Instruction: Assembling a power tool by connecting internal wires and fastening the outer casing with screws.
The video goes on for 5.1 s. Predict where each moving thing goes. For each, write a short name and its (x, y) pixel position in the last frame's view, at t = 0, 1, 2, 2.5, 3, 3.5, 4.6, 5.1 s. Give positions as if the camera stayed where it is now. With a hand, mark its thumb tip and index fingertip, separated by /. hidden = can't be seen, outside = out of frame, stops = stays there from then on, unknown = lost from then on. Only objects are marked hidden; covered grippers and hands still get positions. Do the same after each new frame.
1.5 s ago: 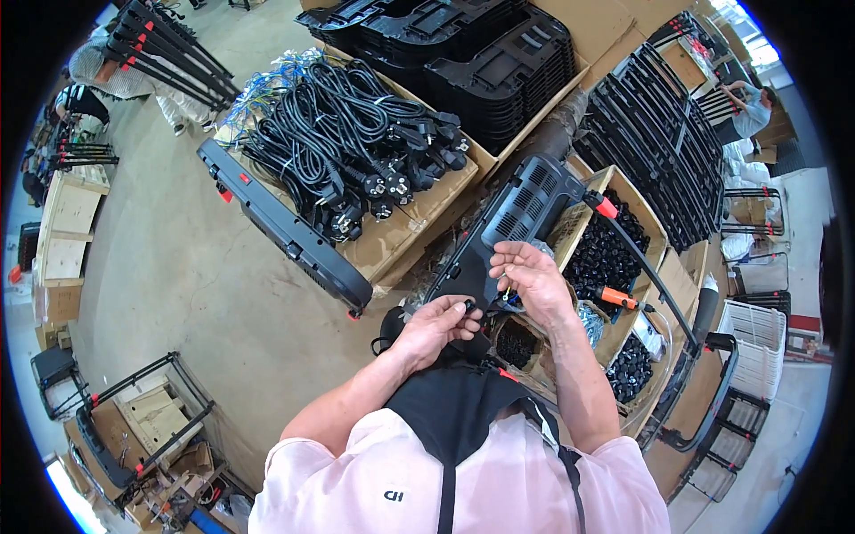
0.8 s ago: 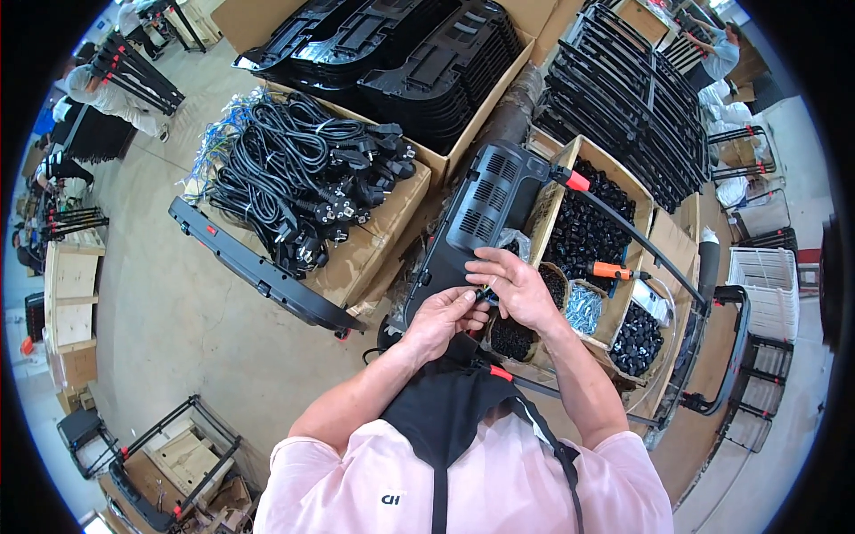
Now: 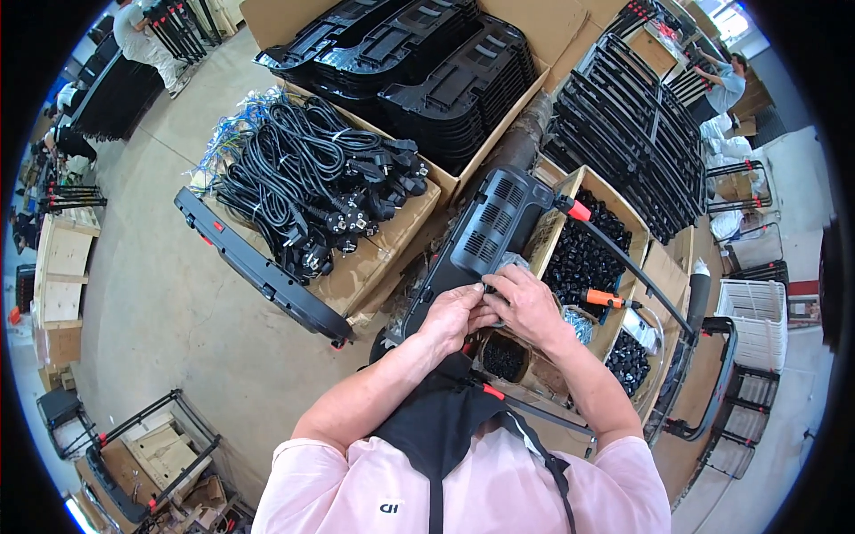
orange pneumatic screwdriver: (603, 298) (603, 298) (603, 298) (603, 298) (601, 299) (587, 285) (593, 320) (579, 308)
handful of small black screws: hidden hidden hidden (535, 300) (539, 306) (540, 318) (504, 294) (498, 286)
left hand: (477, 284)/(488, 290) (478, 315)/(490, 321) (516, 313)/(520, 320) (526, 285)/(533, 295) (539, 291)/(553, 296) (537, 307)/(546, 305) (497, 281)/(509, 282) (489, 272)/(503, 273)
right hand: (491, 300)/(490, 282) (499, 211)/(504, 203) (521, 314)/(519, 314) (542, 315)/(537, 306) (589, 303)/(588, 304) (569, 280)/(582, 275) (574, 319)/(585, 292) (558, 307)/(572, 279)

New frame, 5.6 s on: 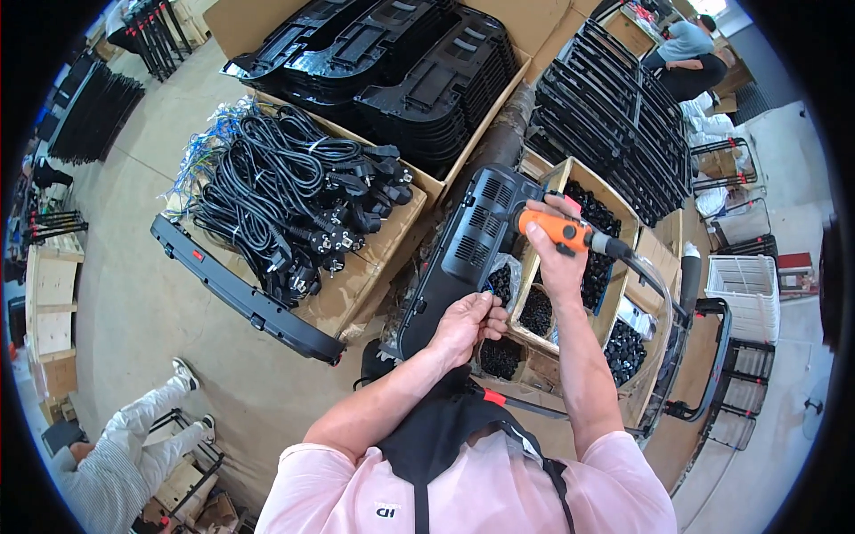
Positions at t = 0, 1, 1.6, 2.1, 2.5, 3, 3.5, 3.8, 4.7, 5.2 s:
orange pneumatic screwdriver: (556, 230) (532, 185) (513, 159) (518, 181) (547, 252) (550, 250) (531, 206) (515, 193) (535, 307) (533, 312)
handful of small black screws: (486, 311) hidden hidden hidden (471, 253) (472, 253) hidden hidden (457, 303) (457, 312)
left hand: (487, 295)/(497, 301) (470, 287)/(485, 291) (470, 267)/(486, 270) (466, 250)/(482, 253) (451, 241)/(468, 240) (457, 245)/(475, 242) (488, 280)/(499, 288) (478, 297)/(491, 303) (438, 294)/(454, 296) (441, 302)/(457, 299)
right hand: (531, 227)/(548, 201) (505, 186)/(519, 163) (486, 174)/(493, 154) (494, 191)/(504, 166) (522, 255)/(534, 220) (526, 253)/(535, 220) (505, 209)/(518, 181) (489, 201)/(496, 176) (512, 315)/(521, 274) (510, 321)/(518, 281)

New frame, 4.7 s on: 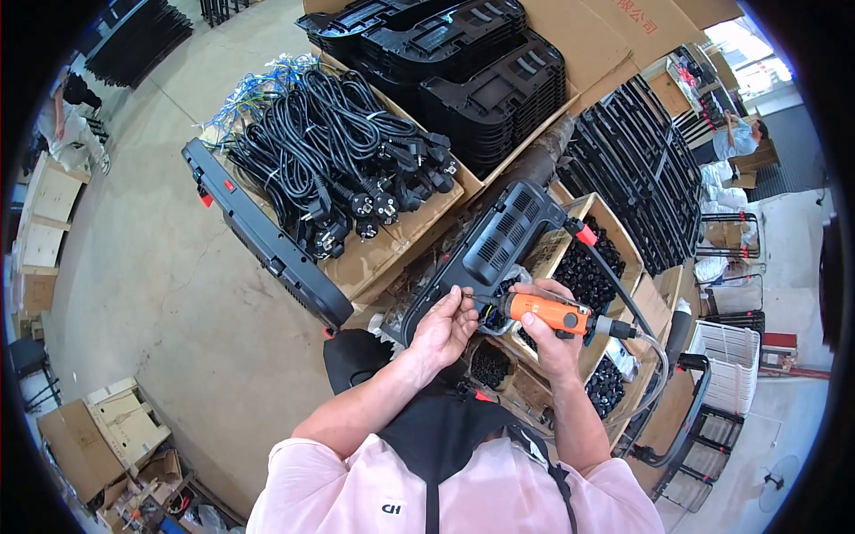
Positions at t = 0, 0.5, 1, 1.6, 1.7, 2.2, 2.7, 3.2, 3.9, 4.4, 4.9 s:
orange pneumatic screwdriver: (549, 312) (546, 318) (520, 308) (488, 298) (488, 298) (519, 324) (519, 333) (492, 328) (470, 324) (549, 474) (517, 428)
handful of small black screws: (468, 300) (466, 308) (463, 318) (454, 315) (452, 314) (445, 312) (446, 315) hidden hidden hidden hidden
left hand: (451, 287)/(466, 293) (452, 295)/(468, 296) (449, 306)/(468, 304) (450, 320)/(464, 323) (449, 319)/(463, 323) (436, 308)/(451, 312) (433, 309)/(448, 310) (429, 309)/(445, 303) (452, 330)/(468, 329) (486, 370)/(489, 371) (501, 402)/(475, 395)
right hand: (526, 316)/(539, 281) (522, 322)/(535, 288) (495, 313)/(510, 279) (464, 305)/(471, 274) (461, 304)/(466, 277) (492, 329)/(507, 289) (493, 339)/(508, 300) (468, 333)/(483, 298) (450, 332)/(460, 299) (548, 471)/(551, 460) (528, 430)/(519, 426)

